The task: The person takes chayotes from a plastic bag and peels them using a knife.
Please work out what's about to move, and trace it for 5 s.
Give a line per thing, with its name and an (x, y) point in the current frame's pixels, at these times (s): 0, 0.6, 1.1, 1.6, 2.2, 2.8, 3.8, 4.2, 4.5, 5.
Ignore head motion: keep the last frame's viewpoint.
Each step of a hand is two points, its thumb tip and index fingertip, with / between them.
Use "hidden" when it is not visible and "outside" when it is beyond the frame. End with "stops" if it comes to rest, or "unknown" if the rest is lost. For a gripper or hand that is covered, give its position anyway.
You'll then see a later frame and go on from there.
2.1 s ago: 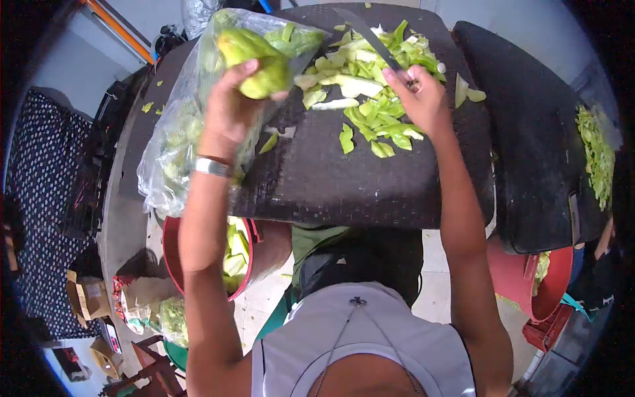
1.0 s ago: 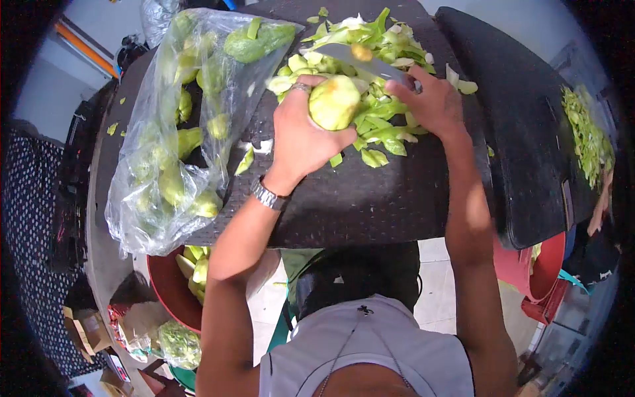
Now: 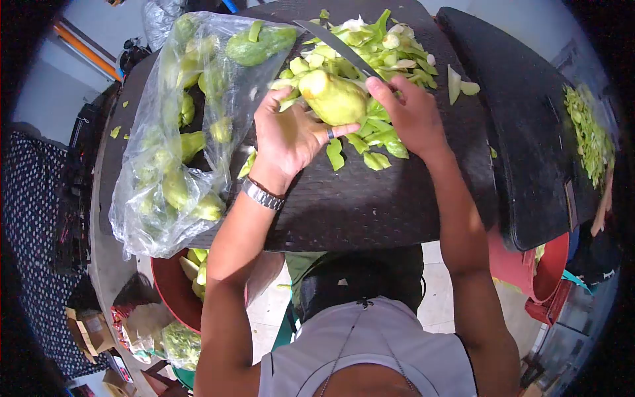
pale green chayote: (332, 98) (340, 114) (336, 95) (337, 111) (335, 120) (323, 103) (304, 102) (308, 98) (313, 120) (301, 103)
large kitchen knife: (344, 51) (335, 62) (308, 136) (352, 52) (350, 80) (338, 56) (282, 150) (300, 115) (305, 102) (282, 141)
left hand: (286, 79)/(332, 75) (356, 130)/(357, 108) (345, 114)/(332, 78) (350, 152)/(341, 90) (341, 161)/(336, 88) (310, 82)/(332, 80) (274, 81)/(317, 83) (270, 76)/(315, 77) (276, 81)/(314, 78) (271, 82)/(313, 82)
right hand: (372, 83)/(390, 102) (356, 95)/(369, 108) (348, 155)/(374, 115) (380, 93)/(390, 94) (381, 99)/(398, 105) (370, 88)/(390, 98) (314, 170)/(344, 136) (336, 141)/(369, 117) (340, 126)/(374, 109) (319, 158)/(346, 136)

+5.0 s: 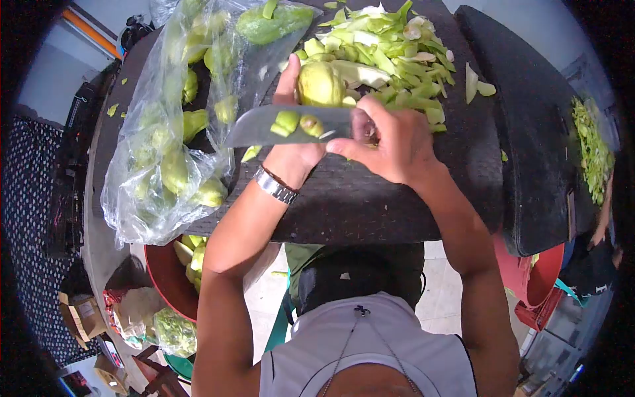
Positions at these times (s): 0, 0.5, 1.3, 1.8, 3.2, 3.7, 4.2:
pale green chayote: (320, 85) (323, 89) (330, 87) (326, 91) (334, 90) (332, 114) (342, 96)
large kitchen knife: (296, 125) (295, 136) (302, 131) (295, 141) (314, 108) (331, 89) (335, 71)
left hand: (289, 60)/(335, 64) (294, 58)/(344, 63) (299, 59)/(347, 70) (294, 61)/(342, 72) (300, 60)/(346, 70) (302, 63)/(343, 68) (361, 107)/(360, 81)
right hand: (336, 146)/(366, 125) (335, 156)/(363, 129) (345, 147)/(370, 122) (339, 156)/(354, 122) (349, 131)/(384, 113) (363, 115)/(390, 101) (368, 107)/(388, 110)

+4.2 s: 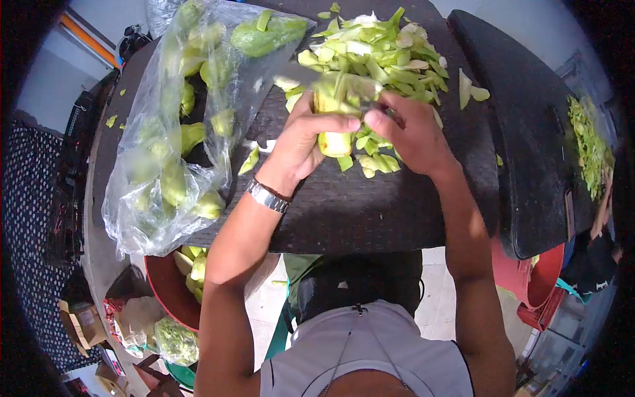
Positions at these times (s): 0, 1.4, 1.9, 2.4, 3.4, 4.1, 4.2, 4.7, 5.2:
pale green chayote: (334, 109) (316, 100) (322, 110) (327, 101) (330, 112) (315, 97) (314, 100) (315, 99) (323, 101)
large kitchen knife: (327, 84) (285, 143) (307, 103) (299, 108) (348, 66) (283, 141) (284, 149) (288, 135) (287, 141)
left hand: (353, 119)/(353, 93) (287, 70)/(334, 83) (279, 76)/(326, 77) (292, 77)/(332, 79) (299, 74)/(341, 81) (283, 74)/(322, 75) (281, 72)/(320, 76) (280, 78)/(317, 76) (291, 74)/(321, 77)
right hand: (360, 120)/(381, 121) (324, 168)/(344, 121) (345, 133)/(375, 116) (335, 137)/(369, 128) (379, 98)/(403, 101) (325, 170)/(356, 142) (323, 173)/(357, 143) (333, 160)/(366, 134) (336, 160)/(362, 137)

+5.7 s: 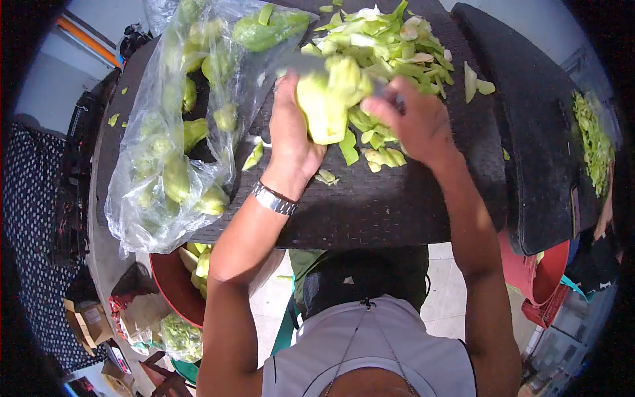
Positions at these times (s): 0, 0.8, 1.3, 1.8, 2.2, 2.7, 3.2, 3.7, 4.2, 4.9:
pale green chayote: (322, 107) (333, 115) (333, 107) (315, 89) (314, 97) (324, 111) (326, 114) (320, 92) (316, 97) (324, 91)
large kitchen knife: (332, 73) (313, 96) (338, 60) (295, 122) (287, 144) (310, 97) (318, 92) (289, 124) (281, 150) (299, 105)
left hand: (288, 68)/(313, 66) (303, 76)/(336, 75) (308, 70)/(337, 73) (285, 63)/(322, 67) (288, 63)/(325, 75) (286, 65)/(319, 68) (295, 65)/(329, 70) (286, 64)/(330, 66) (278, 71)/(331, 77) (290, 70)/(324, 68)
right hand: (362, 107)/(393, 102) (353, 124)/(386, 106) (377, 93)/(398, 98) (341, 146)/(368, 125) (328, 161)/(359, 131) (344, 136)/(378, 117) (357, 116)/(386, 103) (333, 152)/(366, 133) (330, 169)/(355, 140) (344, 133)/(371, 119)

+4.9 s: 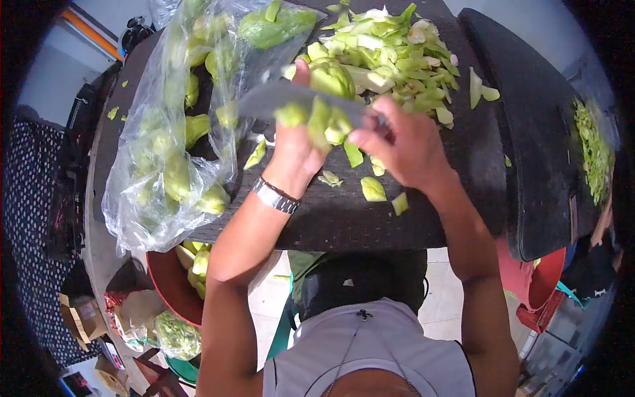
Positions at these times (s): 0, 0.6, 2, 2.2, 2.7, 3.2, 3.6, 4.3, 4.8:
pale green chayote: (331, 91) (339, 105) (317, 89) (321, 90) (319, 99) (336, 86) (335, 87) (333, 109) (337, 110)
large kitchen knife: (306, 104) (385, 42) (288, 136) (290, 137) (338, 65) (307, 108) (302, 115) (326, 98) (315, 94)
left hand: (298, 69)/(332, 68) (333, 70)/(348, 71) (294, 61)/(328, 73) (292, 62)/(336, 77) (291, 62)/(325, 63) (305, 59)/(348, 73) (306, 64)/(348, 73) (308, 64)/(346, 76) (312, 65)/(346, 79)
right hand: (351, 135)/(378, 122) (406, 77)/(410, 107) (340, 161)/(364, 134) (341, 162)/(366, 131) (370, 109)/(397, 100) (356, 135)/(382, 106) (355, 140)/(380, 117) (371, 124)/(398, 100) (361, 129)/(387, 108)

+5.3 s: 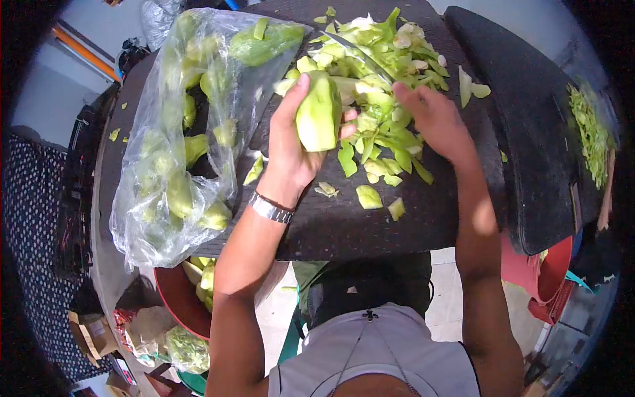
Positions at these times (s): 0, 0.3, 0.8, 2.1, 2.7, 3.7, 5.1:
pale green chayote: (319, 111) (313, 114) (314, 107) (324, 104) (326, 98) (330, 118) (313, 112)
large kitchen knife: (363, 58) (313, 87) (282, 154) (285, 146) (294, 119) (345, 68) (288, 162)
left hand: (302, 74)/(331, 83) (283, 76)/(312, 77) (287, 84)/(324, 87) (289, 83)/(339, 85) (290, 85)/(333, 84) (302, 74)/(342, 82) (278, 78)/(321, 87)
right hand: (394, 90)/(412, 108) (350, 129)/(378, 118) (335, 176)/(351, 130) (334, 172)/(359, 134) (342, 152)/(369, 123) (385, 104)/(402, 101) (337, 179)/(356, 139)

